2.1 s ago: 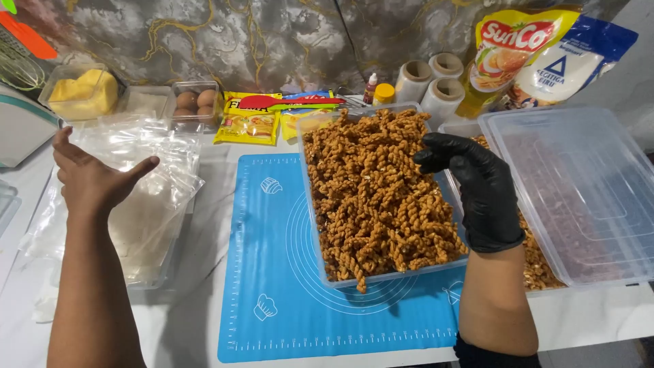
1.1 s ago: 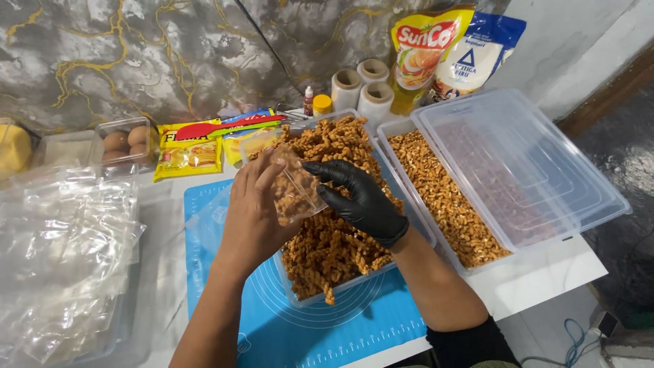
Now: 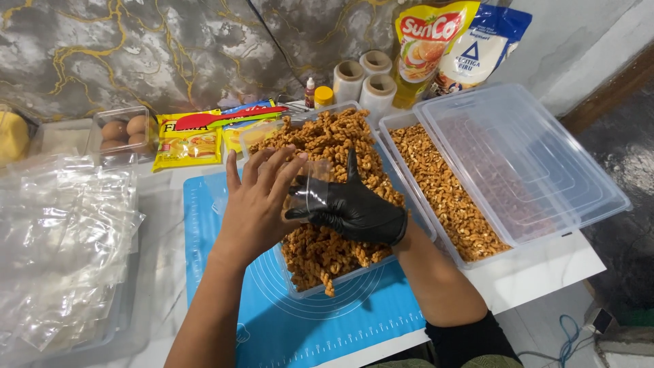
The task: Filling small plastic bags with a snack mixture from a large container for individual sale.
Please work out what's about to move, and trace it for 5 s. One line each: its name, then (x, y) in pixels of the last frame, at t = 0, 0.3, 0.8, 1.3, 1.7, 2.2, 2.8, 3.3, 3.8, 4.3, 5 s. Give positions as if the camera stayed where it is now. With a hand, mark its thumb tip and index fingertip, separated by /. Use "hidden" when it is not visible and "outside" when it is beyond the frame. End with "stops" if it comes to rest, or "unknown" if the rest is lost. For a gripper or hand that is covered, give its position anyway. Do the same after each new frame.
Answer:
clear plastic zip pouch: (276, 192) (283, 195) (259, 188) (212, 204) (233, 204) (216, 198) (198, 206) (289, 213) (263, 186) (268, 191) (274, 211)
twisted snack stick: hidden hidden hidden hidden hidden hidden hidden hidden hidden (315, 180) (295, 202)
left hand: (293, 218)/(304, 154) (300, 232)/(316, 165) (280, 228)/(259, 161) (183, 220)/(169, 140) (207, 221)/(185, 147) (166, 208)/(155, 142) (173, 222)/(121, 154) (303, 281)/(283, 162) (274, 221)/(252, 153) (284, 228)/(262, 154) (296, 251)/(283, 180)
right hand: (304, 211)/(288, 206) (303, 229)/(285, 208) (314, 205)/(303, 183) (269, 280)/(272, 163) (269, 262)/(270, 174) (290, 205)/(288, 175) (280, 222)/(296, 154) (279, 251)/(283, 164) (317, 194)/(309, 161) (321, 182)/(308, 163) (299, 197)/(290, 184)

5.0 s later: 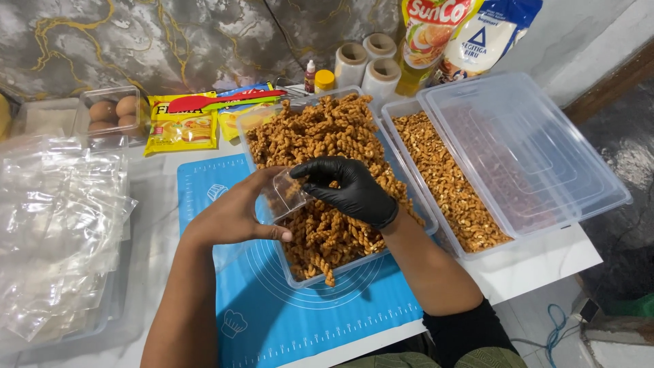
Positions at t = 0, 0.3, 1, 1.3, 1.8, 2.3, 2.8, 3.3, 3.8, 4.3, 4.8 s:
clear plastic zip pouch: (274, 198) (265, 185) (260, 186) (270, 193) (252, 185) (224, 201) (202, 187) (288, 211) (286, 150) (283, 156) (277, 160)
twisted snack stick: (296, 189) hidden hidden hidden hidden (235, 227) (236, 220) (245, 182) (253, 148) (248, 150) (246, 158)
twisted snack stick: hidden hidden (320, 166) (302, 176) (263, 178) (238, 183) (230, 206) (245, 170) (259, 138) (255, 141) (253, 149)
left hand: (297, 241)/(284, 167) (287, 224)/(263, 158) (287, 225)/(263, 146) (299, 238)/(282, 157) (277, 209)/(265, 150) (204, 170)/(233, 136) (183, 172)/(196, 121) (293, 278)/(302, 174) (227, 155)/(226, 139) (226, 156)/(219, 145) (225, 157)/(219, 144)
right hand: (301, 185)/(292, 171) (313, 178)/(301, 166) (316, 169)/(308, 138) (313, 173)/(305, 151) (316, 167)/(301, 155) (320, 197)/(308, 204) (289, 191)/(278, 162) (299, 245)/(290, 224) (331, 178)/(294, 171) (299, 194)/(289, 177) (282, 198)/(280, 180)

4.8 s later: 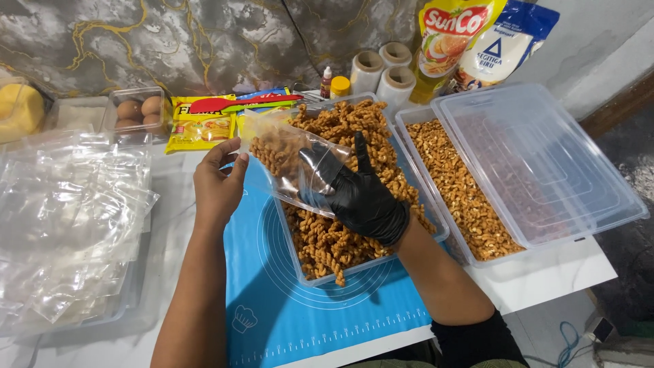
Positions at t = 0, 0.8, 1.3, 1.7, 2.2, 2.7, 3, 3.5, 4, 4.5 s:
twisted snack stick: (266, 157) (264, 160) (260, 172) (262, 171) (262, 171) (261, 171) (262, 170) (262, 170) (254, 173) (263, 173)
twisted snack stick: (273, 149) (271, 152) (265, 163) (267, 162) (267, 162) (266, 162) (267, 162) (267, 162) (258, 164) (268, 164)
left hand: (245, 156)/(240, 144) (244, 158)/(238, 150) (225, 145)/(242, 158) (237, 150)/(237, 149) (233, 150)/(234, 150) (231, 152)/(233, 152) (235, 153)/(233, 151) (235, 153)/(233, 152) (225, 152)/(230, 157) (228, 150)/(237, 156)
right hand: (299, 197)/(298, 179) (310, 189)/(300, 184) (312, 194)/(293, 185) (309, 200)/(296, 176) (308, 196)/(300, 164) (308, 201)/(298, 172) (309, 198)/(297, 174) (305, 199)/(294, 170) (312, 202)/(295, 181) (334, 196)/(311, 186)

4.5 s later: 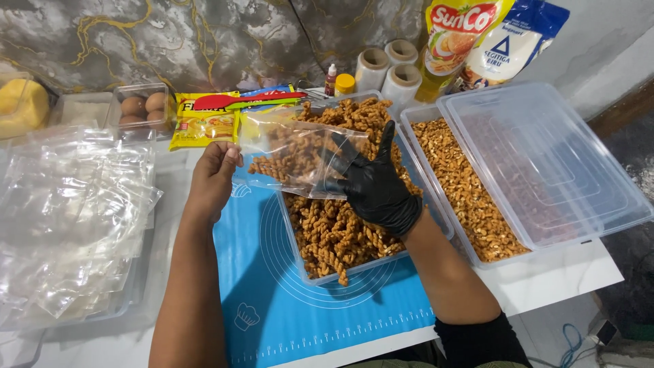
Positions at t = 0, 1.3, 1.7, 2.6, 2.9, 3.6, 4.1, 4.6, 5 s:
clear plastic zip pouch: (301, 158) (303, 167) (303, 177) (286, 165) (271, 165) (290, 189) (293, 195) (293, 203) (237, 156)
twisted snack stick: (267, 171) (272, 178) (273, 195) hidden hidden hidden hidden hidden hidden
twisted snack stick: (272, 163) (277, 170) (274, 185) hidden hidden hidden hidden hidden hidden
twisted snack stick: hidden hidden hidden hidden hidden (355, 170) (326, 175) (289, 187) (266, 194)
left hand: (231, 148)/(240, 154) (249, 162)/(237, 148) (272, 212)/(267, 140) (277, 186)/(269, 140) (267, 192)/(258, 142) (283, 221)/(285, 161) (298, 229)/(297, 162) (303, 232)/(305, 169) (262, 172)/(239, 122)
right hand: (338, 195)/(315, 185) (322, 220)/(310, 197) (325, 214)/(311, 200) (331, 197)/(312, 173) (358, 233)/(327, 218) (358, 173)/(347, 155) (345, 175)/(340, 167) (337, 198)/(314, 189) (344, 185)/(328, 170)

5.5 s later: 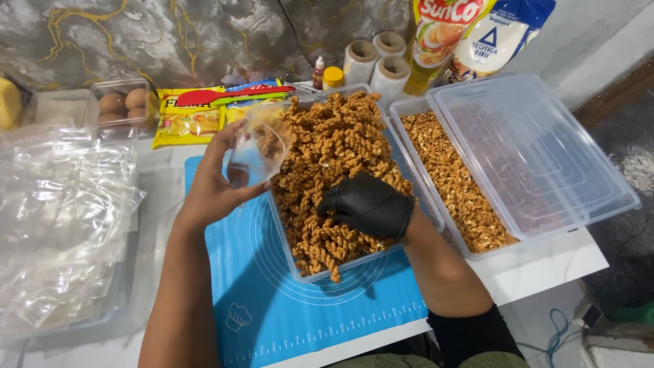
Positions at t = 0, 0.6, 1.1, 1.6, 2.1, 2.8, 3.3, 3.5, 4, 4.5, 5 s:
clear plastic zip pouch: (255, 153) (287, 170) (288, 170) (230, 149) (268, 161) (295, 177) (231, 149) (222, 149) (220, 146) (220, 146) (217, 160)
twisted snack stick: hidden (340, 159) (305, 162) hidden hidden hidden hidden hidden hidden hidden hidden
twisted snack stick: hidden hidden hidden hidden (330, 168) (318, 157) hidden hidden hidden hidden hidden
left hand: (276, 188)/(246, 120) (286, 206)/(277, 144) (293, 206)/(278, 137) (258, 162)/(215, 128) (288, 196)/(258, 130) (297, 219)/(286, 147) (261, 166)/(219, 128) (259, 166)/(213, 120) (256, 166)/(201, 122) (261, 169)/(218, 142) (261, 190)/(221, 161)
right hand: (331, 217)/(318, 212) (356, 153)/(351, 139) (336, 175)/(307, 162) (325, 227)/(305, 218) (334, 168)/(322, 157) (332, 163)/(319, 145) (350, 157)/(339, 140) (346, 162)/(333, 146) (341, 164)/(329, 148) (334, 179)/(322, 160) (326, 258)/(308, 239)

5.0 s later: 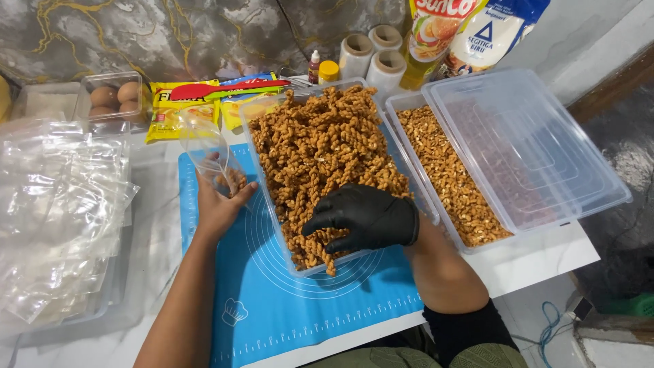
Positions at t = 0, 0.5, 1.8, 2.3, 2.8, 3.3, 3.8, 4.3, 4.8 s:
clear plastic zip pouch: (213, 153) (239, 158) (210, 162) (216, 156) (215, 157) (250, 198) (261, 185) (204, 174) (220, 165)
twisted snack stick: (329, 264) (329, 264) (329, 264) (329, 264) (325, 238) (319, 201) (280, 191) (227, 188) (219, 183)
left hand: (258, 184)/(217, 155) (261, 195)/(220, 164) (250, 180)/(210, 160) (245, 180)/(208, 156) (251, 184)/(218, 155) (266, 193)/(208, 164) (274, 200)/(233, 163) (208, 184)/(223, 157) (237, 191)/(224, 156)
right hand: (324, 251)/(305, 232) (318, 217)/(305, 214) (326, 169)/(313, 157) (321, 234)/(304, 215) (326, 276)/(313, 271) (326, 199)/(312, 186) (305, 200)/(293, 191) (307, 175)/(293, 161) (323, 166)/(309, 156)

